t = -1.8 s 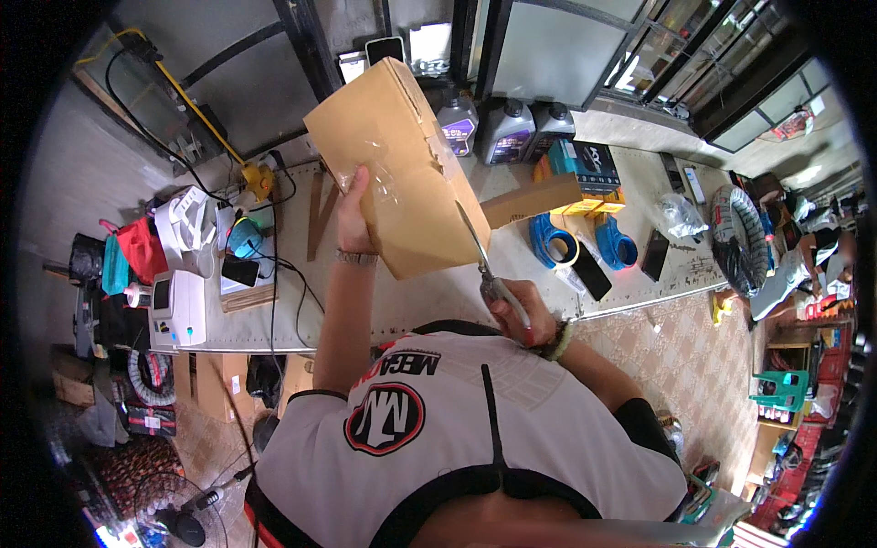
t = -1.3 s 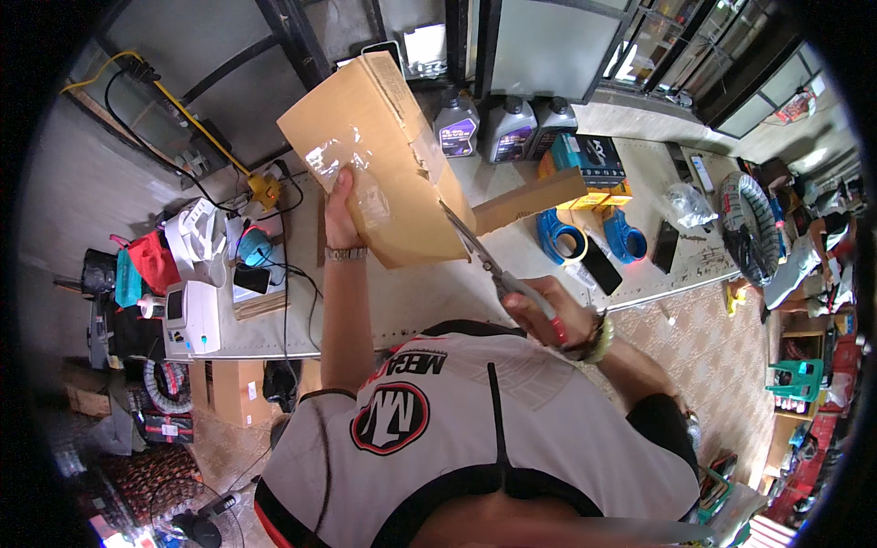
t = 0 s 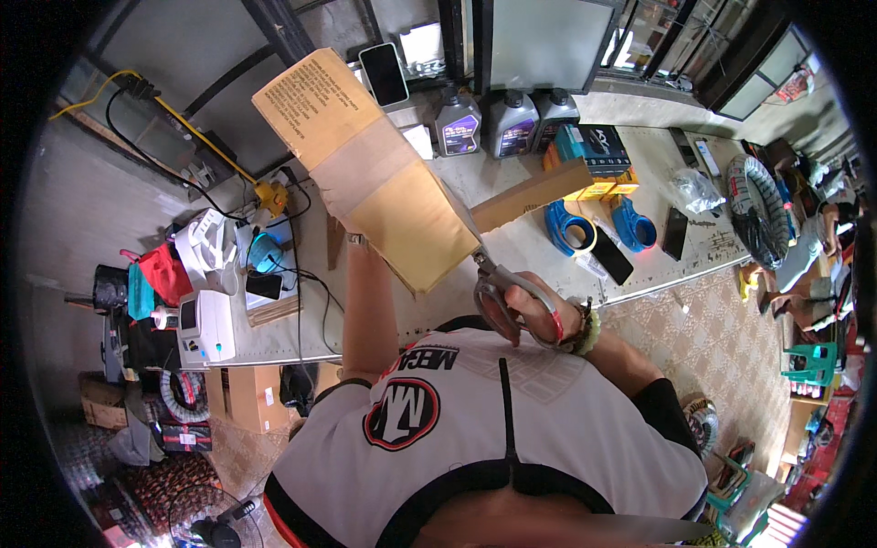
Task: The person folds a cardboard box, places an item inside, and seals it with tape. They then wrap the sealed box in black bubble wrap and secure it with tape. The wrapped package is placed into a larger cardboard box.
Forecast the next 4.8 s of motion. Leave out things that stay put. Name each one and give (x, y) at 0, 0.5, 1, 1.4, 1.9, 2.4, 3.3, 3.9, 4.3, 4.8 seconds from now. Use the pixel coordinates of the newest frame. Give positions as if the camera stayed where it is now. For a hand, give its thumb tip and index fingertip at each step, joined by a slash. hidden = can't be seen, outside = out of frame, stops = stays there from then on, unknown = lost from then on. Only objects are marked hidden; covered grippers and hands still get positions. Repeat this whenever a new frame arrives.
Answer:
small brown cardboard box: (367, 170) (398, 221) (468, 293) (494, 295) (502, 275) (502, 268) (491, 266) (491, 270) (486, 253) (501, 293)
scissors with grey and red handles: (489, 270) (558, 292) (545, 272) (556, 286) stops
left hand: (318, 176)/(340, 145) (353, 218)/(372, 206) (435, 268)/(464, 281) (475, 270)/(499, 286) (484, 268)/(505, 278) (456, 261)/(457, 247) (494, 294)/(468, 253) (490, 295)/(487, 272) (477, 275)/(463, 248) (458, 278)/(483, 294)
right hand: (512, 286)/(498, 321) (553, 298)/(571, 310) (538, 270)/(539, 251) (518, 274)/(504, 247) (508, 267)/(503, 246) (529, 247)/(518, 236) (494, 259)/(495, 235) (519, 289)/(500, 260) (494, 266)/(501, 233) (481, 243)/(488, 258)

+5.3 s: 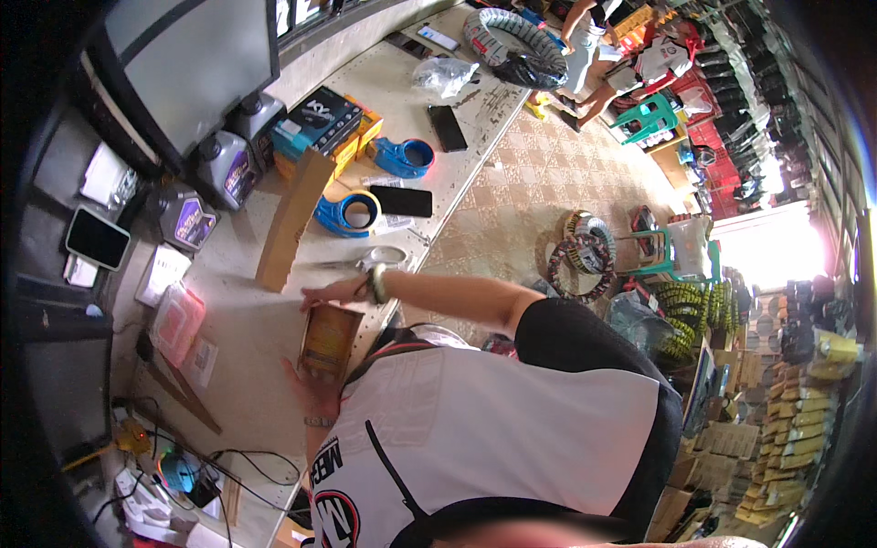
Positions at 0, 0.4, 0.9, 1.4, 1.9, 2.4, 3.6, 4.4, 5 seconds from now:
small brown cardboard box: (329, 342) (331, 325) (332, 326) (332, 333) (336, 333) (328, 331) (333, 335) (318, 338) (316, 332)
left hand: (289, 356)/(305, 348) (356, 353)/(294, 333) (357, 353)/(302, 334) (355, 355)/(302, 336) (352, 358)/(325, 342) (338, 350)/(320, 345) (348, 354)/(329, 356) (319, 349)/(274, 362) (309, 324)/(288, 314)
right hand: (307, 299)/(305, 312) (331, 310)/(309, 304) (317, 302)/(308, 301) (351, 309)/(312, 286) (368, 324)/(312, 311) (361, 335)/(304, 302) (361, 338)/(328, 322) (334, 341)/(333, 316) (345, 352)/(282, 319)

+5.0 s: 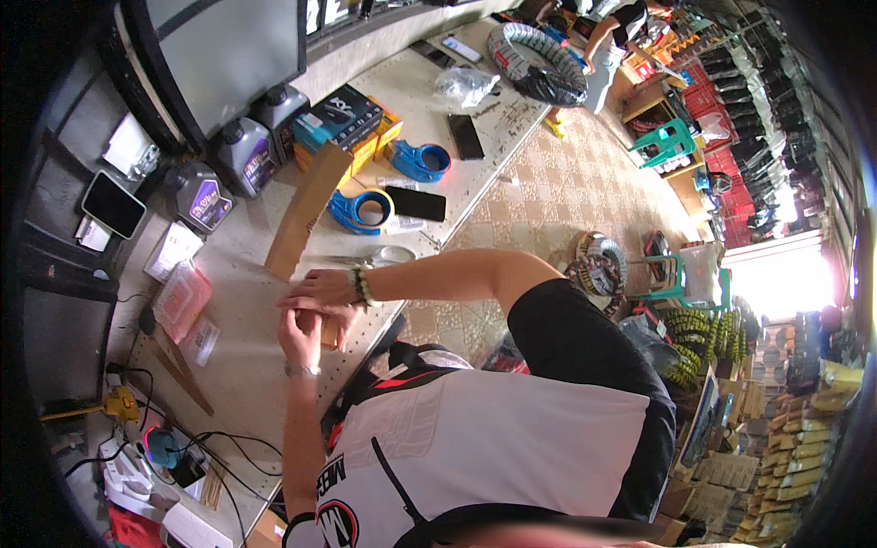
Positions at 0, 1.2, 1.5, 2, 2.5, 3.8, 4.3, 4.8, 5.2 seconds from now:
small brown cardboard box: (319, 323) (319, 314) (325, 311) (329, 305) (329, 304) (322, 301) (328, 299) (329, 301) (324, 306)
blue tape dispenser with tape roll: (360, 210) (360, 210) (360, 210) (360, 210) (361, 206) (344, 307) (406, 354) (367, 336) (401, 394)
left hand: (313, 316)/(294, 304) (331, 331)/(292, 304) (329, 335)/(304, 307) (330, 327)/(317, 313) (329, 328)/(319, 317) (336, 324)/(313, 277) (331, 320)/(313, 278) (337, 321)/(312, 274) (359, 348)/(372, 343)
right hand: (346, 346)/(286, 306) (333, 329)/(307, 319) (343, 327)/(315, 308) (345, 305)/(326, 281) (359, 222)/(378, 211) (335, 317)/(356, 273) (407, 364)/(414, 325) (369, 355)/(370, 310) (441, 414)/(426, 361)

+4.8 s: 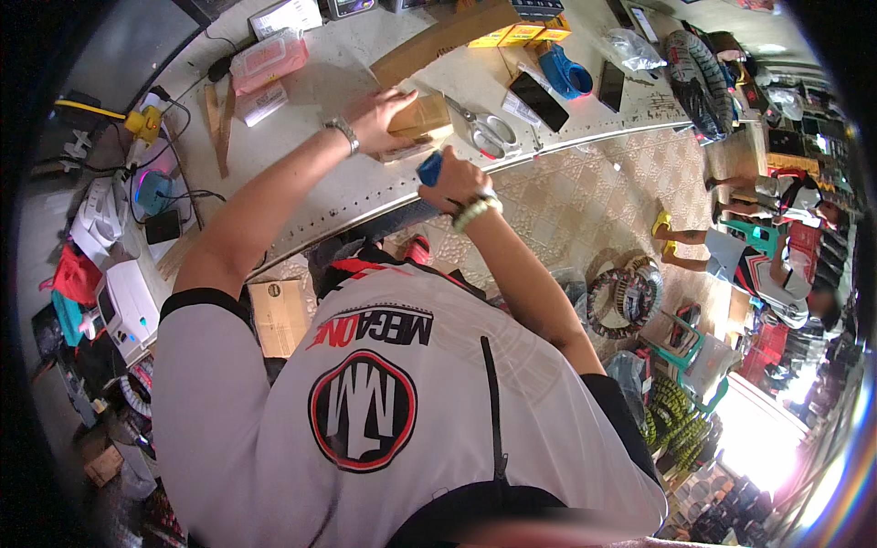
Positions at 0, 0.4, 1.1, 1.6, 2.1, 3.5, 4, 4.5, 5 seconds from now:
small brown cardboard box: (417, 125) (411, 124) (411, 124) (416, 126) (426, 117) (359, 108) (366, 105) (352, 117) (359, 115)
blue tape dispenser with tape roll: (436, 170) (457, 212) (429, 174) (433, 206) (449, 172) (479, 95) (500, 86) (364, 83) (375, 103)
left hand: (412, 145)/(416, 93) (431, 163)/(444, 171) (391, 112)/(388, 107) (389, 160)/(431, 116) (418, 145)/(435, 88) (359, 159)/(309, 110) (375, 126)/(378, 105) (376, 130)/(361, 125) (372, 123)/(353, 103)
right hand: (422, 193)/(449, 156) (469, 275)/(495, 208) (424, 212)/(459, 178) (427, 234)/(462, 196) (437, 201)/(468, 164) (372, 132)/(357, 112) (488, 115)/(520, 97) (358, 86)/(381, 53) (365, 121)/(392, 81)

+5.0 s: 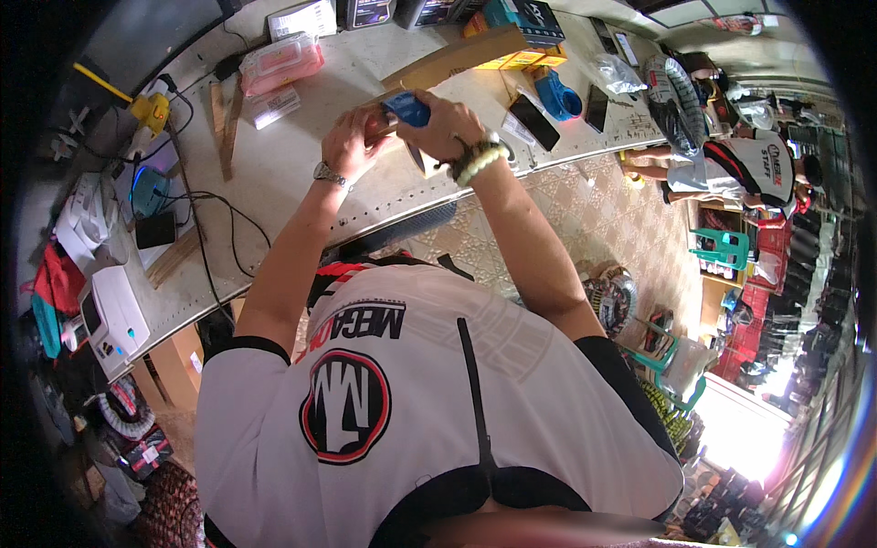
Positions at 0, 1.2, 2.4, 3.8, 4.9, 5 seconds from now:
small brown cardboard box: (381, 126) (386, 123) (389, 120) (369, 112) (375, 115) (357, 123)
blue tape dispenser with tape roll: (408, 115) (441, 224) (417, 189) (393, 84) (445, 102) (408, 107)
left hand: (388, 135)/(374, 113) (399, 164)/(403, 179) (396, 117)/(393, 89) (329, 141)/(335, 142) (389, 153)/(383, 91) (354, 168)/(340, 102)
right hand: (393, 132)/(415, 96) (447, 276)/(446, 214) (414, 226)/(429, 172) (412, 104)/(386, 71) (469, 119)/(438, 87) (436, 127)/(400, 95)

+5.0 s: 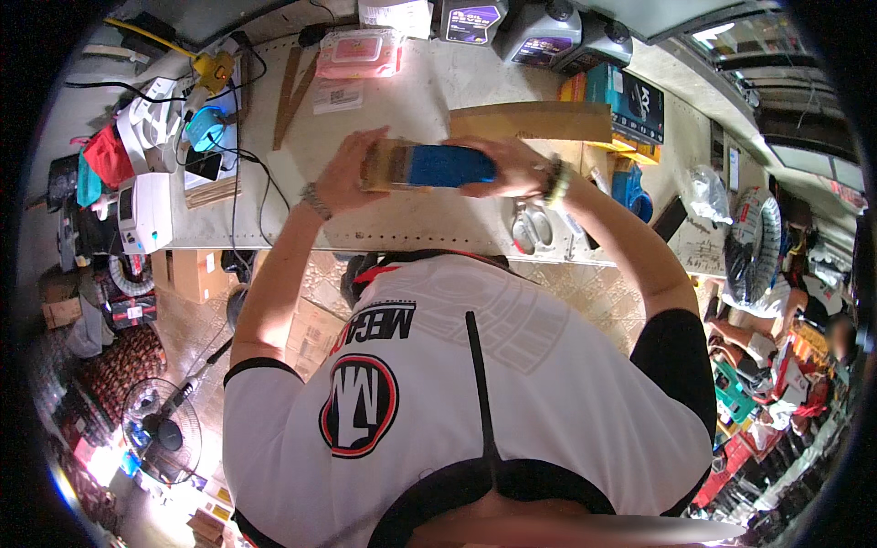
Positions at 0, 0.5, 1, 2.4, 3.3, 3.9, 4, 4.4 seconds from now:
small brown cardboard box: (388, 164) (358, 168) (401, 163) (408, 162) (394, 166) stops
blue tape dispenser with tape roll: (445, 166) (461, 173) (480, 170) (531, 175) (557, 170) stops
long cardboard strip: (532, 121) (532, 121) (532, 121) (532, 121) (536, 268) (521, 274) (473, 262) (464, 264)
left hand: (383, 195)/(388, 129) (347, 191)/(336, 137) (394, 191)/(402, 133) (408, 188)/(406, 135) (178, 234)/(182, 205) (352, 541)/outside (344, 479)/(321, 497) (334, 257)/(315, 250)
right hand: (466, 197)/(446, 147) (473, 200)/(459, 154) (499, 207)/(483, 147) (508, 204)/(529, 158) (537, 276)/(548, 266) (516, 277)/(527, 268) (473, 255)/(485, 238) (474, 255)/(482, 237)

